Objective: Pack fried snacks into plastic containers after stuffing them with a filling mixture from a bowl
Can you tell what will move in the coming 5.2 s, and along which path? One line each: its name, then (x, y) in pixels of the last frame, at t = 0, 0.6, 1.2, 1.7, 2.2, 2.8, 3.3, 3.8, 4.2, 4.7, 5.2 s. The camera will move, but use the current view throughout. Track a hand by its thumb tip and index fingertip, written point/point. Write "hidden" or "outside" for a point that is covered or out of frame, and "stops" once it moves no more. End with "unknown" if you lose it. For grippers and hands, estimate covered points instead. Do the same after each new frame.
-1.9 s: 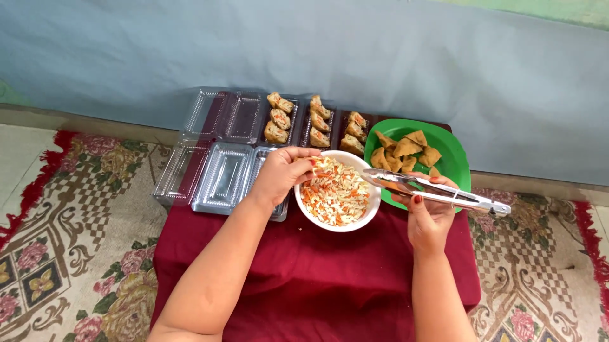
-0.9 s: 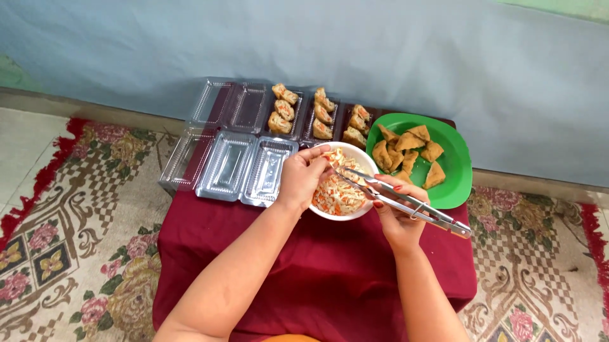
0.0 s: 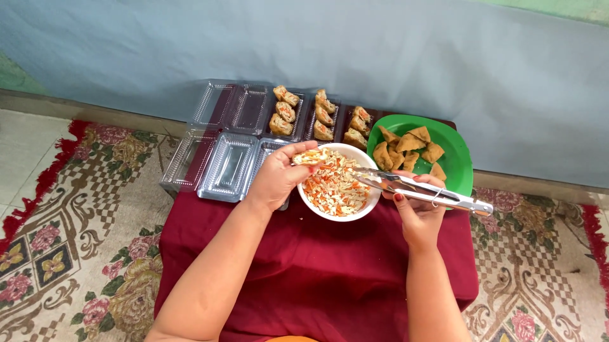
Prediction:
metal tongs: (421, 190) (426, 166) (408, 158) (393, 160) (392, 161) (423, 164) (395, 178) (407, 172) (415, 165) (409, 168) (397, 174)
stuffed fried tofu piece: (308, 158) (297, 162) (299, 162) (301, 164) (302, 158) (311, 171) stops
left hand: (313, 172)/(312, 146) (301, 173)/(295, 152) (301, 172)/(300, 160) (306, 169)/(302, 158) (307, 166)/(306, 145) (313, 181)/(315, 157) (317, 181)/(318, 158) (317, 183)/(318, 161) (316, 184)/(319, 166) (317, 184)/(315, 171) (316, 184)/(316, 162)
right hand: (399, 192)/(420, 181) (398, 176)/(421, 155) (381, 172)/(393, 147) (365, 166)/(378, 148) (364, 163)/(377, 151) (393, 168)/(418, 155) (363, 184)/(385, 169) (379, 180)/(402, 160) (384, 176)/(406, 156) (380, 175)/(400, 157) (367, 180)/(386, 162)

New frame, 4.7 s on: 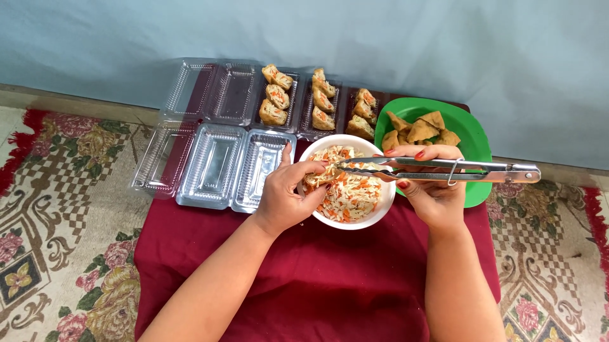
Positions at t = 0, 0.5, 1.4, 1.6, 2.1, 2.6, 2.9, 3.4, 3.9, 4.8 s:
metal tongs: (436, 170) (422, 178) (439, 173) (433, 182) (422, 195) (462, 172) (445, 168) (427, 168) (430, 164) (424, 169)
left hand: (323, 186)/(321, 171) (322, 186)/(322, 162) (321, 185)/(324, 170) (324, 186)/(324, 169) (325, 185)/(324, 167) (325, 185)/(322, 159) (322, 183)/(326, 167) (320, 184)/(326, 156) (321, 187)/(327, 159) (322, 185)/(326, 165)
right hand: (400, 177)/(424, 156) (385, 184)/(409, 164) (402, 180)/(429, 158) (397, 198)/(421, 168) (380, 204)/(403, 187) (422, 180)/(451, 158) (410, 178)/(435, 156) (396, 178)/(416, 154) (402, 173)/(424, 152) (391, 178)/(413, 157)

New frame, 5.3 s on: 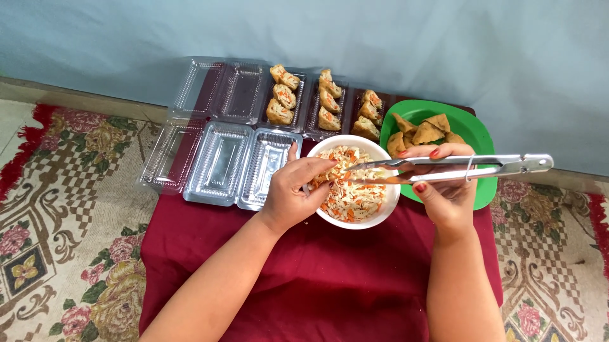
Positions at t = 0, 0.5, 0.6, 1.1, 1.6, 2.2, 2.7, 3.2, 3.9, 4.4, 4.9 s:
metal tongs: (447, 168) (441, 171) (441, 171) (436, 169) (480, 158) (460, 160) (459, 162) (448, 167) (452, 160) (421, 165) (458, 164)
left hand: (328, 184)/(334, 166) (328, 185)/(333, 164) (328, 185)/(334, 167) (326, 184)/(329, 155) (324, 184)/(321, 166) (327, 178)/(325, 169) (327, 178)/(333, 166) (328, 178)/(332, 168) (330, 177)/(333, 163) (325, 178)/(324, 145) (326, 183)/(324, 147)
right hand: (417, 182)/(440, 157) (403, 182)/(430, 159) (402, 181)/(429, 159) (400, 178)/(426, 157) (439, 166)/(477, 141) (428, 173)/(449, 148) (426, 176)/(446, 150) (417, 189)/(429, 159) (417, 174)/(438, 149) (389, 177)/(404, 156) (425, 170)/(451, 153)

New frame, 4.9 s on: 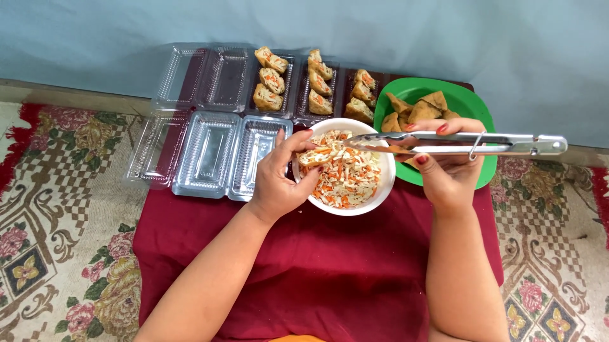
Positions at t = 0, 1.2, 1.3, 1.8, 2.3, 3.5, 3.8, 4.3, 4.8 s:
metal tongs: (453, 143) (447, 147) (454, 144) (418, 145) (411, 149) (439, 144) (458, 146) (449, 150) (437, 153)
left hand: (317, 171)/(311, 133) (318, 170)/(320, 145) (318, 170)/(320, 145) (314, 163)/(309, 137) (314, 161)/(307, 136) (313, 162)/(308, 136) (316, 167)/(316, 141) (314, 170)/(321, 145) (312, 172)/(326, 148)
right hand: (418, 152)/(446, 132) (415, 159)/(440, 135) (417, 155)/(444, 131) (387, 165)/(400, 135) (381, 164)/(396, 138) (404, 153)/(426, 134) (423, 154)/(450, 134) (417, 159)/(440, 139) (402, 162)/(424, 143)

